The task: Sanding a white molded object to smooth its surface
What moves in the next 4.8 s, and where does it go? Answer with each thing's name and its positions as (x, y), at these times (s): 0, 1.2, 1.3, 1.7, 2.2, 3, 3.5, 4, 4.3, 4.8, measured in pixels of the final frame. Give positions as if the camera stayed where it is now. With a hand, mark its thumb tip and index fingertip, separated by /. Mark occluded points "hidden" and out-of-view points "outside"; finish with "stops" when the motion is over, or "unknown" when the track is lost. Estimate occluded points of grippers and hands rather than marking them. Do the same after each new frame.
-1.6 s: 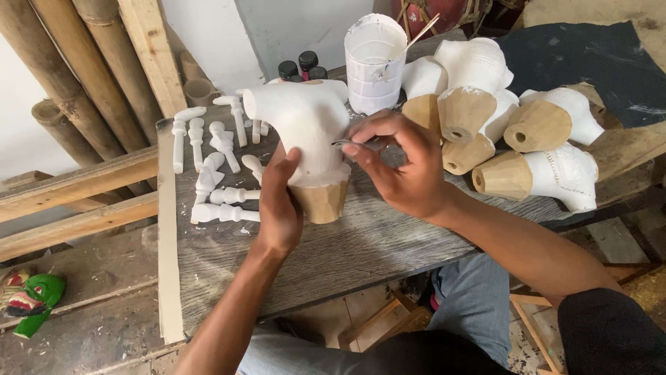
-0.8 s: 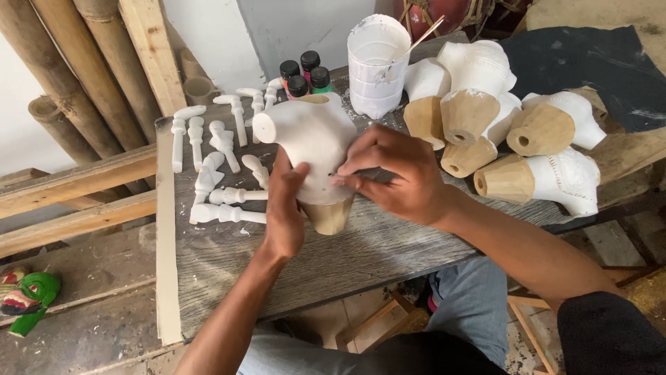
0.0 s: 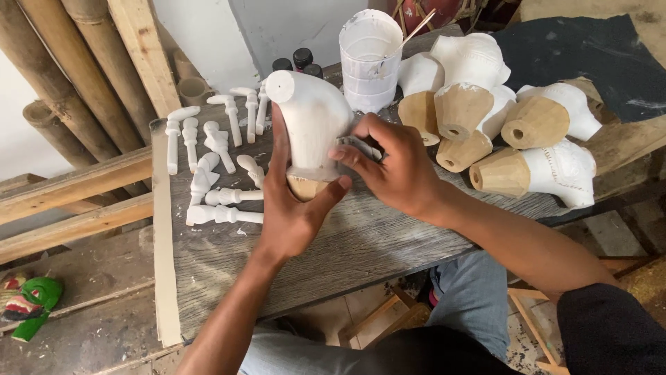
white-painted wooden puppet torso: (312, 135) (322, 143) (323, 143) (323, 143) (321, 141) (327, 144) stops
small folded gray sandpaper: (360, 147) (367, 131) (371, 127) (368, 127) (344, 157) (354, 139) (349, 148) (338, 164) (336, 164) (360, 131)
left hand: (353, 176)/(277, 100) (358, 190)/(285, 105) (360, 189)/(286, 105) (359, 190)/(287, 108) (353, 183)/(288, 103) (362, 189)/(292, 109) (361, 189)/(305, 119) (348, 191)/(301, 119) (348, 188)/(298, 116) (351, 194)/(297, 115)
right hand: (334, 150)/(356, 147) (348, 130)/(363, 132) (352, 124)/(369, 118) (352, 128)/(371, 128) (329, 158)/(337, 154) (344, 142)/(347, 138) (344, 152)/(341, 150) (335, 164)/(333, 165) (333, 166)/(331, 165) (351, 135)/(353, 130)

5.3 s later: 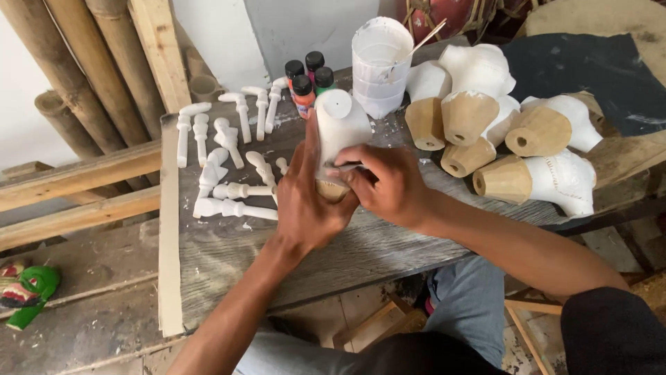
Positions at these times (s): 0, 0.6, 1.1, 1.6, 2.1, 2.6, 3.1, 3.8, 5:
small folded gray sandpaper: (344, 166) (368, 126) (361, 144) (347, 160) (377, 135) (359, 155) (352, 157) (351, 160) (382, 127)
left hand: (355, 186)/(316, 116) (365, 190)/(313, 114) (361, 190)/(313, 115) (359, 185)/(307, 109) (362, 189)/(307, 108) (358, 187)/(303, 108) (361, 182)/(318, 104) (354, 181)/(331, 110) (331, 177)/(341, 118)
right hand: (338, 164)/(337, 165) (365, 128)/(366, 126) (353, 144)/(354, 145) (343, 161)/(342, 160) (368, 132)/(375, 133) (348, 151)/(353, 154) (345, 160)/(349, 160) (354, 158)/(349, 161) (370, 124)/(381, 125)

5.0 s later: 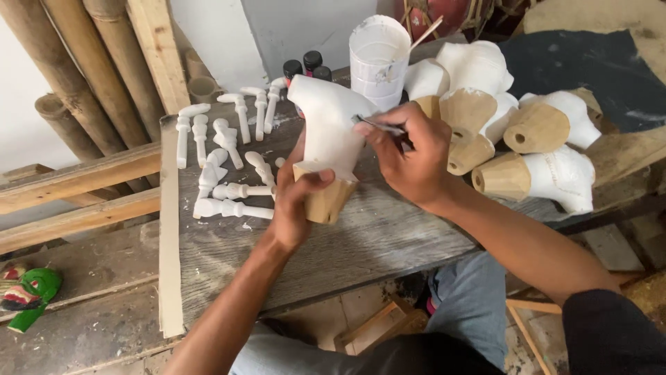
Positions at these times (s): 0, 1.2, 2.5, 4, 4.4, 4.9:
white-painted wooden puppet torso: (330, 146) (304, 143) (309, 150) (325, 173) (328, 169) (320, 168)
small folded gray sandpaper: (379, 125) (373, 139) (383, 122) (367, 138) (369, 144) (383, 129)
left hand: (329, 175)/(338, 117) (318, 151)/(315, 122) (333, 153)/(317, 137) (345, 174)/(289, 137) (346, 174)/(297, 135) (326, 168)/(351, 140)
right hand: (367, 122)/(378, 123) (371, 117)/(361, 137) (365, 133)/(373, 98) (366, 147)/(356, 143) (365, 149)/(356, 155) (373, 119)/(374, 111)

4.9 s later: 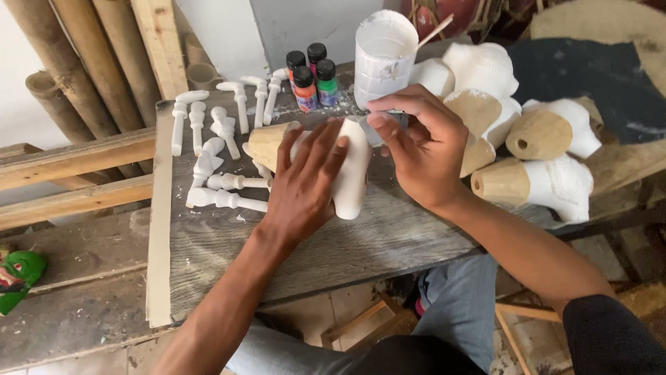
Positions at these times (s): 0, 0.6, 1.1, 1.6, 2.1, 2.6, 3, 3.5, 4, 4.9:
white-painted wooden puppet torso: (317, 161) (310, 152) (316, 135) (298, 141) (301, 156) (302, 153) (298, 143) (309, 166) (320, 177) (332, 189)
small folded gray sandpaper: (383, 125) (386, 119) (405, 109) (388, 123) (386, 127) (401, 119) (399, 117) (385, 127) (387, 131) (390, 134)
left hand: (323, 162)/(351, 134) (342, 160)/(348, 145) (316, 159)/(330, 118) (337, 157)/(328, 144) (333, 173)/(349, 170) (357, 167)/(303, 127) (342, 151)/(336, 144) (351, 182)/(307, 129) (348, 182)/(309, 138) (346, 190)/(320, 151)
right hand: (373, 115)/(375, 106) (362, 119)/(371, 108) (384, 105)/(400, 117) (369, 122)/(362, 109) (364, 126)/(355, 110) (369, 113)/(377, 127) (392, 112)/(400, 124) (352, 120)/(361, 131) (363, 116)/(370, 126) (359, 125)/(378, 140)

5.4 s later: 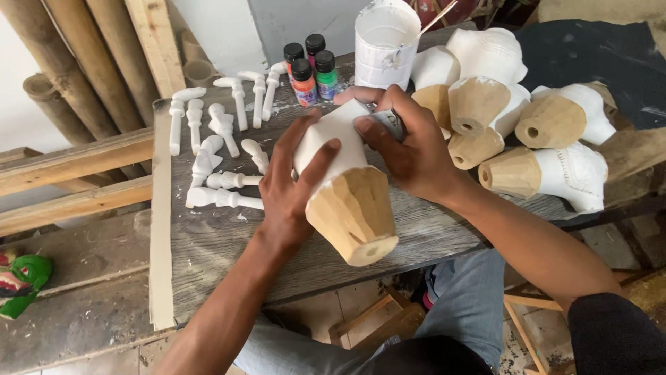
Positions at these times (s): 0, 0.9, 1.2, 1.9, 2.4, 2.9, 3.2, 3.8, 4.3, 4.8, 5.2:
white-painted wooden puppet torso: (343, 179) (354, 180) (355, 180) (354, 180) (355, 179) (356, 180) (356, 183) (317, 170) (312, 164) stops
small folded gray sandpaper: (386, 123) (395, 116) (398, 115) (394, 119) (394, 115) (397, 114) (400, 116) (393, 123) stops
left hand: (345, 173)/(335, 140) (349, 165)/(359, 149) (354, 168)/(359, 148) (354, 170)/(353, 149) (358, 171)/(354, 145) (366, 180)/(355, 148) (368, 180)/(356, 149) (352, 179)/(298, 134) (350, 177)/(299, 130) stops
right hand: (352, 114)/(370, 129) (358, 101)/(374, 121) (364, 96)/(379, 119) (360, 98)/(374, 118) (362, 97)/(378, 120) (368, 97)/(384, 120) (359, 101)/(379, 121) (359, 111)/(376, 127) (374, 101)/(379, 129) (376, 107)/(386, 130) (374, 110)/(376, 126)

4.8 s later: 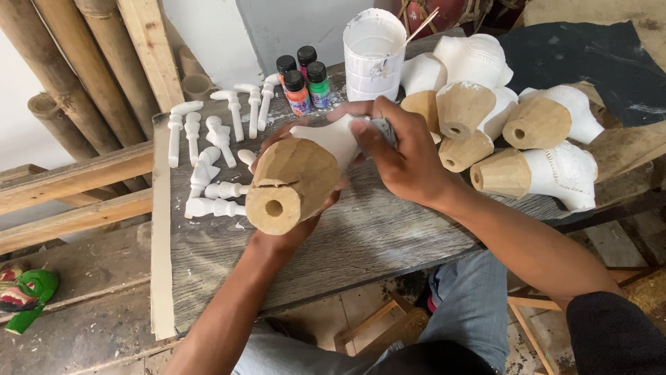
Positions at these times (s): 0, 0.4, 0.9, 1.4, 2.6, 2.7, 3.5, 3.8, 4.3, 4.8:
white-painted wooden puppet torso: (303, 170) (302, 169) (304, 168) (306, 169) (335, 189) (316, 171) (304, 163) (320, 177) (298, 162) (356, 206)
small folded gray sandpaper: (380, 131) (379, 132) (384, 127) (379, 129) (387, 119) (384, 120) (374, 124) (376, 122) (373, 128) (382, 119)
left hand: (344, 183)/(290, 139) (343, 183)/(290, 138) (347, 182)/(295, 135) (348, 182)/(294, 136) (352, 198)/(318, 145) (356, 201)/(305, 123) (328, 171)/(297, 133) (332, 187)/(306, 143) (323, 168)/(295, 130) (334, 175)/(354, 168)
right hand: (357, 116)/(369, 136) (355, 119)/(360, 133) (361, 116)/(362, 133) (352, 119)/(361, 135) (356, 111)/(363, 133) (353, 115)/(360, 135) (347, 115)/(353, 137) (349, 113)/(360, 134) (349, 124)/(350, 137) (357, 108)/(365, 134)

